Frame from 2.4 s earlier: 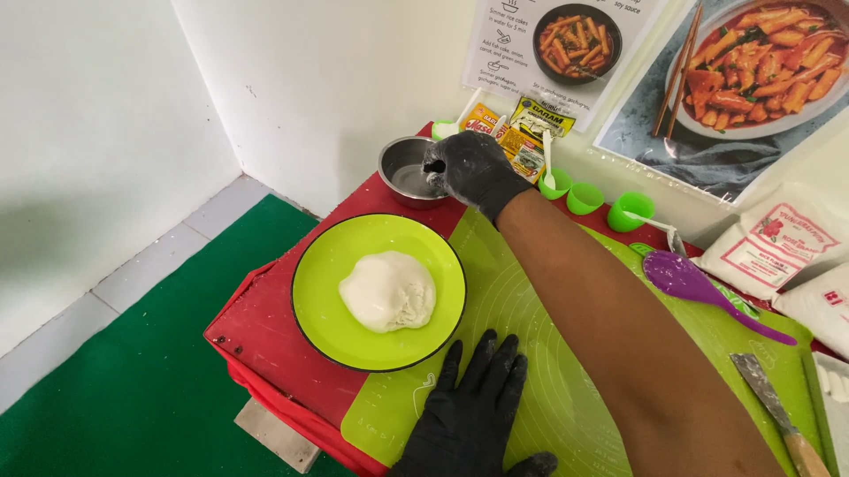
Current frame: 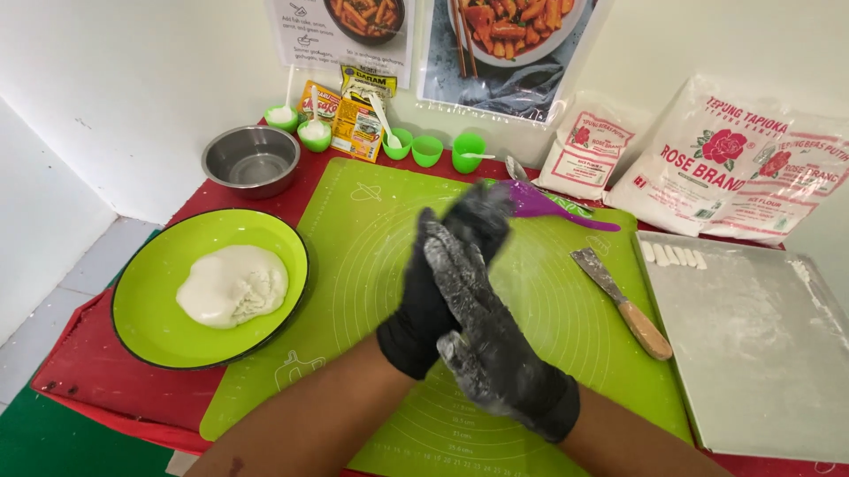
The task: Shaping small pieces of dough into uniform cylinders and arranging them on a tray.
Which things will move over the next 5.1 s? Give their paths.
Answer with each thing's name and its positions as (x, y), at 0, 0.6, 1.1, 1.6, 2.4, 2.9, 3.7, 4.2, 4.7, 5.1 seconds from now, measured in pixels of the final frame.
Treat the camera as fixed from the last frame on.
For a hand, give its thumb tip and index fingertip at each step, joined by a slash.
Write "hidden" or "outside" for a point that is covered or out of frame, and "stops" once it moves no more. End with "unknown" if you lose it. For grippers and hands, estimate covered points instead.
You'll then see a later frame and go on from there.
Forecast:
small white dough ball: hidden hidden hidden hidden hidden (517, 234) (510, 244) (481, 284) (472, 292) (481, 297)
left hand: (420, 207)/(475, 181) (408, 210)/(452, 175) (383, 194)/(412, 170) (425, 206)/(463, 173) (382, 192)/(412, 160) (482, 213)/(485, 186) (523, 244)/(513, 216) (432, 193)/(451, 178) (426, 181)/(437, 156) (471, 275)/(456, 224)
right hand: (451, 282)/(467, 236) (440, 318)/(440, 239) (431, 304)/(415, 255) (441, 291)/(431, 259) (436, 290)/(436, 263) (513, 231)/(505, 216) (498, 252)/(504, 229) (479, 282)/(474, 262) (472, 300)/(457, 286) (503, 317)/(478, 277)

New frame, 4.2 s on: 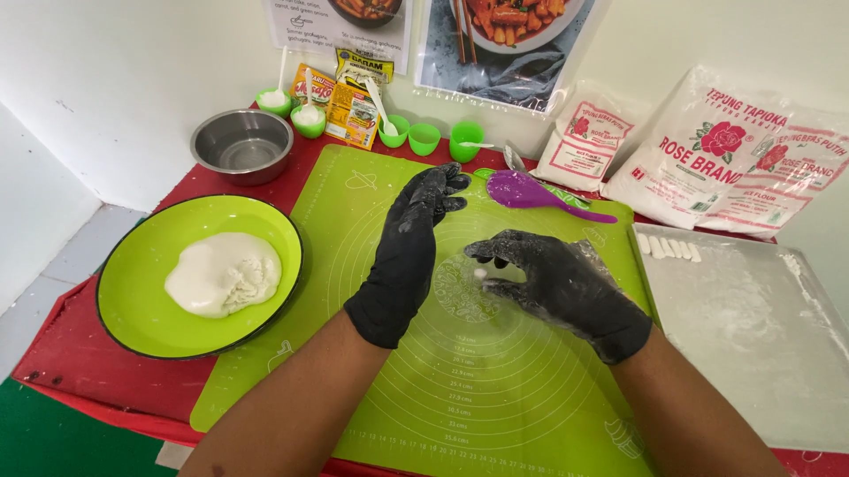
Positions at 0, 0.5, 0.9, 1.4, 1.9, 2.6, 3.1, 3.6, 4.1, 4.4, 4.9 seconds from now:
small white dough ball: (480, 274) (470, 283) (479, 288) (493, 316) hidden hidden (488, 314) (479, 311) (470, 307) (465, 305) (388, 274)
left hand: (431, 182)/(450, 167) (425, 169)/(436, 143) (473, 265)/(458, 212) (399, 361)/(377, 293) (403, 365)/(370, 289) (403, 364)/(369, 290) (402, 362)/(370, 291) (402, 363)/(371, 291) (403, 364)/(371, 291) (401, 364)/(369, 294) (392, 357)/(353, 291)
right hand: (478, 272)/(473, 252) (470, 291)/(455, 277) (501, 309)/(476, 268) (536, 358)/(522, 313) (404, 273)/(397, 215) (472, 345)/(454, 288) (476, 329)/(482, 310) (494, 320)/(477, 304) (511, 329)/(479, 313) (467, 316)/(460, 296) (394, 278)/(378, 256)

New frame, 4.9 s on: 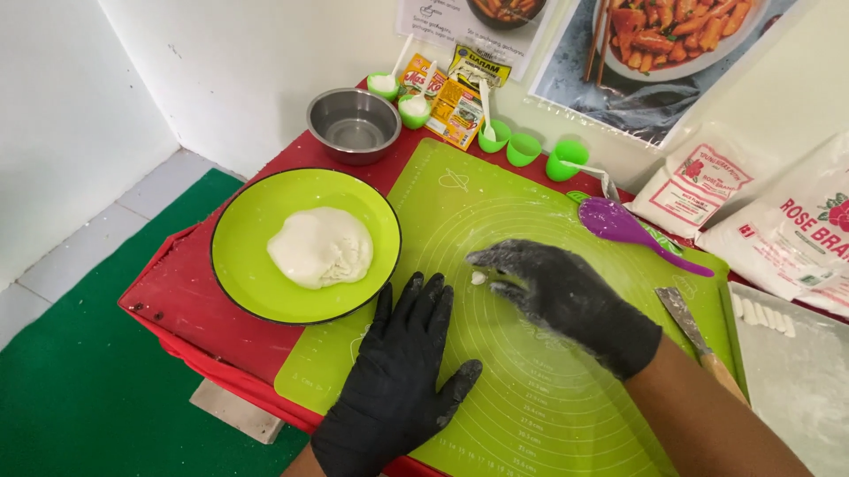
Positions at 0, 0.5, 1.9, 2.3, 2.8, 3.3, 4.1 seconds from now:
small white dough ball: (479, 278) hidden (478, 278) (478, 278) (514, 283) (554, 288) (628, 322)
left hand: (478, 365)/(449, 290) (485, 377)/(458, 298) (478, 369)/(447, 296) (482, 366)/(452, 293) (482, 366)/(454, 294) (492, 372)/(474, 302) (630, 308)/(614, 291)
right hand: (484, 284)/(471, 258) (349, 263)/(338, 241) (384, 239)/(375, 195) (475, 265)/(470, 247) (500, 303)/(472, 278) (557, 301)/(546, 273) (627, 330)/(642, 303)

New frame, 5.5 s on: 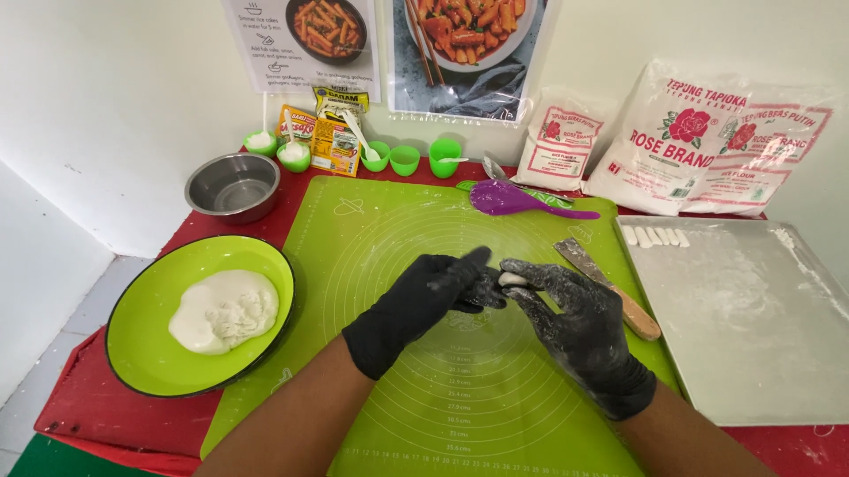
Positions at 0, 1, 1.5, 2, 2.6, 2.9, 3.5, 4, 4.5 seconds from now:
small white dough ball: (512, 280) (525, 310) (492, 291) (507, 287) (496, 293) (500, 298) (494, 308) (486, 290) (477, 271)
left hand: (489, 257)/(493, 274) (514, 304)/(515, 283) (489, 295)/(489, 266) (505, 292)/(504, 270) (496, 297)/(501, 270) (499, 301)/(503, 270) (502, 298)/(502, 270) (493, 301)/(497, 266) (492, 305)/(498, 264)
right hand: (512, 295)/(505, 268) (513, 317)/(512, 289) (494, 304)/(489, 278) (498, 301)/(496, 280) (503, 305)/(497, 277) (493, 309)/(497, 284) (490, 319)/(491, 285) (494, 309)/(486, 280) (489, 321)/(480, 287)

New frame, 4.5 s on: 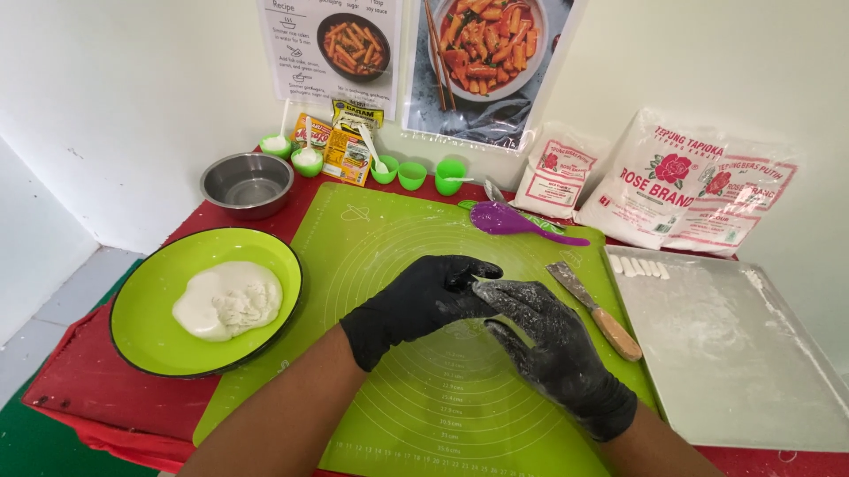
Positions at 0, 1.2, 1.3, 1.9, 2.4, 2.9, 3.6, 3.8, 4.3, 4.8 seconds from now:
small white dough ball: (480, 280) hidden hidden hidden hidden hidden hidden (501, 310) (495, 302) (502, 311)
right hand: (488, 327)/(482, 293) (497, 317)/(491, 292) (498, 315)/(493, 293) (495, 319)/(492, 294) (496, 320)/(493, 295) (494, 322)/(492, 293) (493, 323)/(488, 293) (493, 323)/(495, 299) (503, 309)/(498, 291) (493, 324)/(495, 295)

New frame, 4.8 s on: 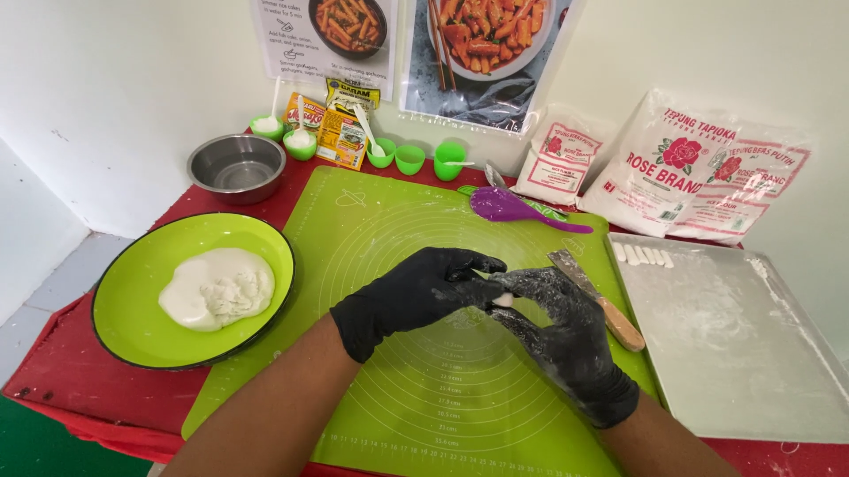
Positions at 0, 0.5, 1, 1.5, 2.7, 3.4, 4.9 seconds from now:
small white dough ball: (503, 299) (500, 306) (481, 309) hidden (509, 293) (478, 291) (499, 293)
left hand: (495, 298)/(503, 268) (482, 274)/(492, 251) (471, 239)/(474, 237) (503, 287)/(511, 262) (485, 243)/(488, 248) (470, 224)/(477, 229) (495, 289)/(502, 282)
right hand: (493, 312)/(496, 283) (501, 301)/(489, 287) (466, 315)/(471, 296) (506, 290)/(499, 263) (501, 295)/(499, 282) (493, 298)/(479, 277) (486, 297)/(493, 270)

